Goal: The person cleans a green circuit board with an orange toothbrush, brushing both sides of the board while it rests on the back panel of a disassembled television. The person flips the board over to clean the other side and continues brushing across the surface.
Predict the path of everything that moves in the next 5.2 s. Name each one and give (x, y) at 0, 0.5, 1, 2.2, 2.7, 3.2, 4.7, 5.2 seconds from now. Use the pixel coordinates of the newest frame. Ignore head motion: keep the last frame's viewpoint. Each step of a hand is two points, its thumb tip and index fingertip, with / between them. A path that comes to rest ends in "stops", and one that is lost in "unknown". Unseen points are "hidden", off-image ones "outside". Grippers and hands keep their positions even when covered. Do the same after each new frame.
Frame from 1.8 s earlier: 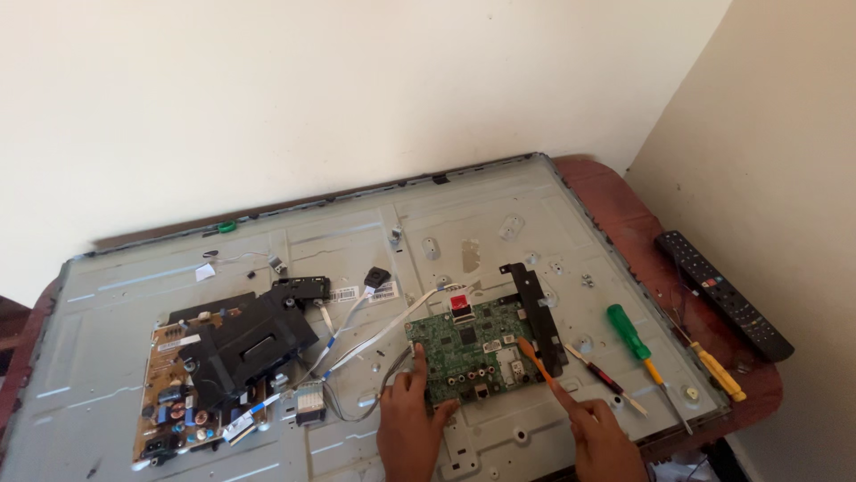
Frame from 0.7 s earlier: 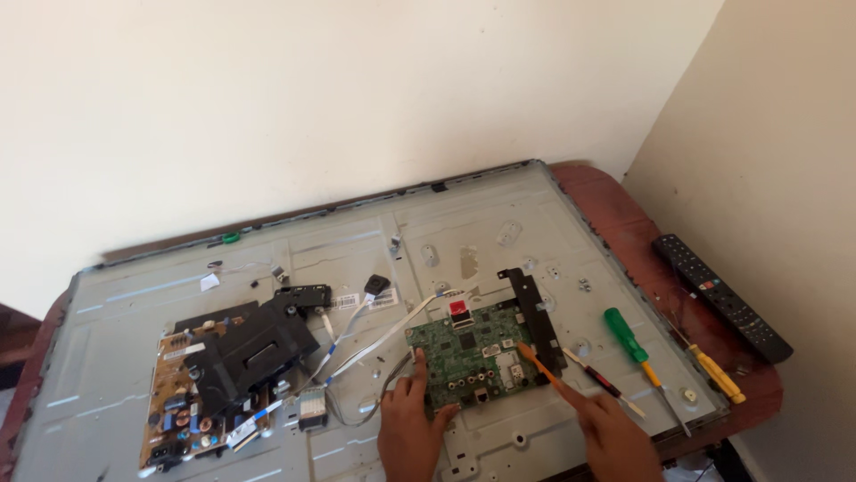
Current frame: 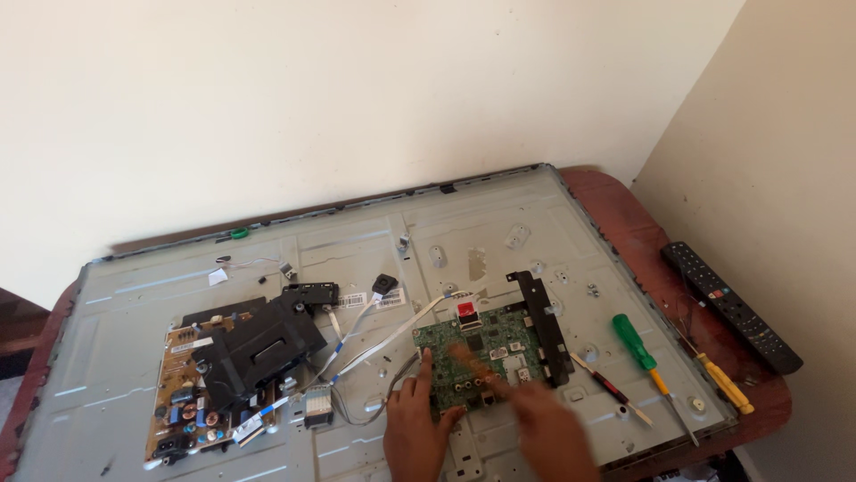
orange toothbrush: (481, 371) (480, 373) (461, 341) (460, 357) (489, 360) (474, 403) (508, 390) (542, 379)
left hand: (464, 415)/(422, 344) (466, 413)/(404, 346) stops
right hand: (525, 418)/(489, 373) (524, 404)/(498, 371) (500, 375)/(464, 334) (510, 347)/(483, 350) (531, 348)/(504, 346) (534, 423)/(499, 400) (554, 394)/(531, 379) (576, 382)/(553, 367)

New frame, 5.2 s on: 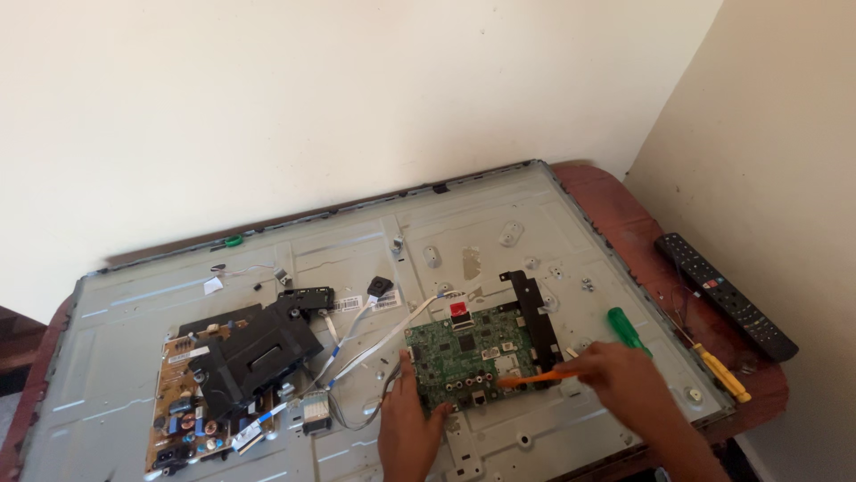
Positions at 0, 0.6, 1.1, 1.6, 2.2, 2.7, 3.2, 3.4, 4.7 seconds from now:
orange toothbrush: (538, 378) (533, 418) (508, 383) (513, 340) (480, 351) (457, 345) (487, 365) (520, 360) (531, 338)
right hand: (572, 379)/(549, 365) (555, 465)/(538, 424) (542, 429)/(519, 385) (550, 387)/(529, 351) (522, 395)/(495, 357) (499, 386)/(472, 345) (531, 405)/(509, 370) (551, 410)/(531, 368) (565, 386)/(552, 346)

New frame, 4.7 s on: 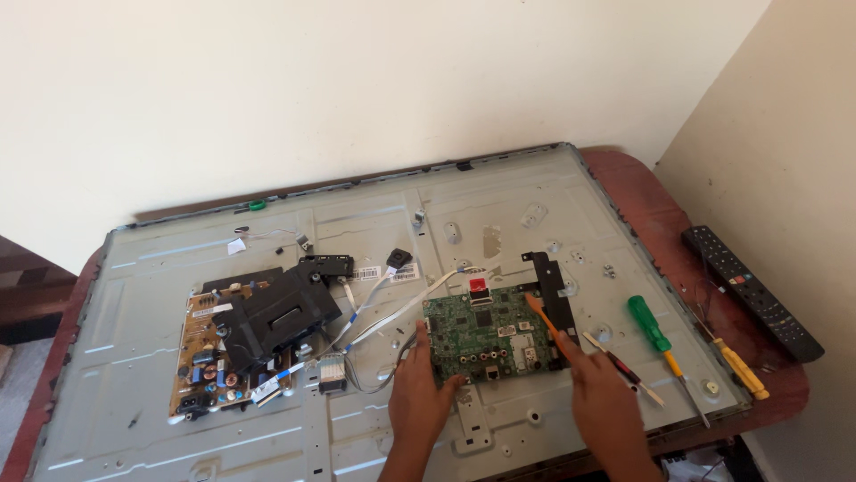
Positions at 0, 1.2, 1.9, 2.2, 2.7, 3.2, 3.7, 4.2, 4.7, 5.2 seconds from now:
orange toothbrush: (547, 321) (559, 370) (552, 338) (562, 371) (548, 348) (518, 346) (543, 352) (598, 343) (590, 299) (580, 280)
right hand: (577, 370)/(567, 330) (594, 432)/(576, 385) (588, 403)/(569, 353) (599, 435)/(575, 379) (587, 410)/(566, 360) (570, 395)/(545, 351) (590, 406)/(567, 357) (626, 405)/(610, 355) (600, 354)/(591, 316) (592, 330)/(582, 292)

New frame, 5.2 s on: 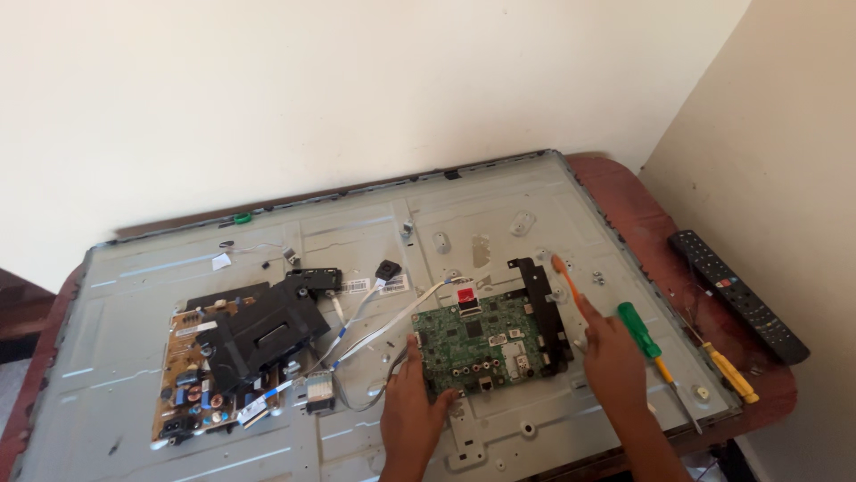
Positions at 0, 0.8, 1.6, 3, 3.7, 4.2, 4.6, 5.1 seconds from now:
orange toothbrush: (571, 285) (562, 344) (578, 378) (588, 399) (557, 352) (528, 376) (544, 345) (535, 336)
right hand: (585, 335)/(573, 297) (599, 405)/(582, 362) (603, 431)/(595, 392) (621, 451)/(606, 418) (584, 415)/(569, 363) (576, 426)/(548, 379) (576, 405)/(558, 354) (562, 396)/(544, 355)

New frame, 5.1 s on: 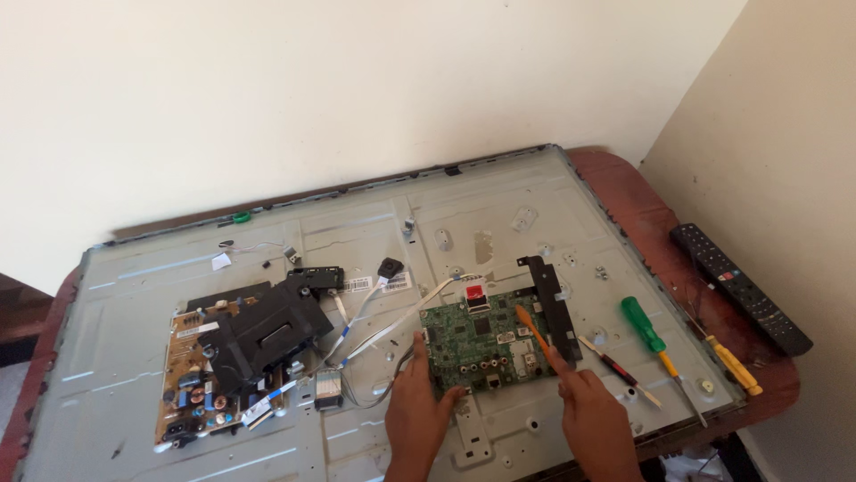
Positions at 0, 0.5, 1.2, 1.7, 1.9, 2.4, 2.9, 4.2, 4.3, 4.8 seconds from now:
orange toothbrush: (538, 335) (537, 330) (526, 315) (528, 330) (503, 344) (527, 355) (536, 344) (485, 361) (508, 348) (516, 346)
right hand: (566, 395)/(547, 354) (561, 386)/(546, 344) (547, 363)/(532, 318) (554, 379)/(537, 338) (542, 389)/(521, 350) (568, 405)/(541, 363) (584, 392)/(554, 354) (539, 365)/(509, 355) (564, 359)/(530, 348) (571, 362)/(539, 343)

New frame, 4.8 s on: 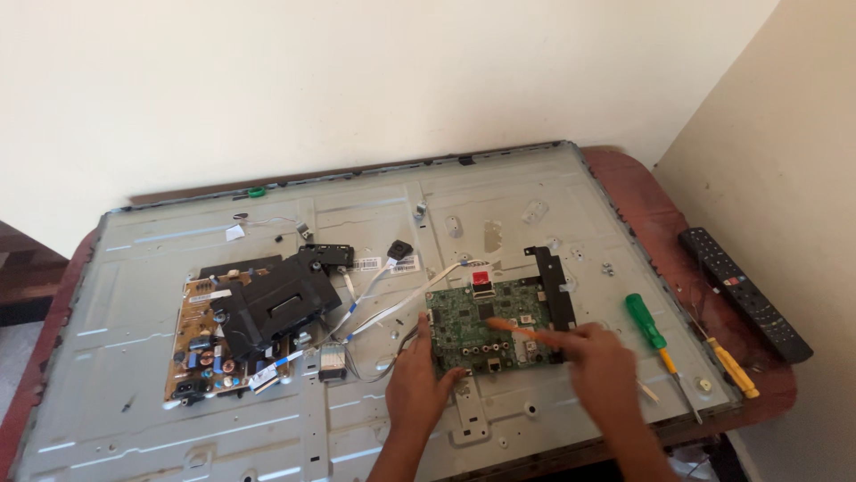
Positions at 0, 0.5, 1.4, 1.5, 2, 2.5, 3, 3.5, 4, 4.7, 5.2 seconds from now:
orange toothbrush: (522, 331) (529, 326) (460, 301) (454, 306) (486, 306) (527, 293) (505, 296) (537, 303) (474, 342) (502, 337) (496, 335)
right hand: (575, 350)/(545, 330) (577, 350)/(547, 329) (496, 335)/(474, 308) (493, 335)/(472, 311) (516, 339)/(498, 318) (549, 343)/(532, 311) (534, 332)/(518, 304) (558, 348)/(547, 321) (520, 382)/(494, 352) (547, 377)/(520, 348) (540, 359)/(519, 343)

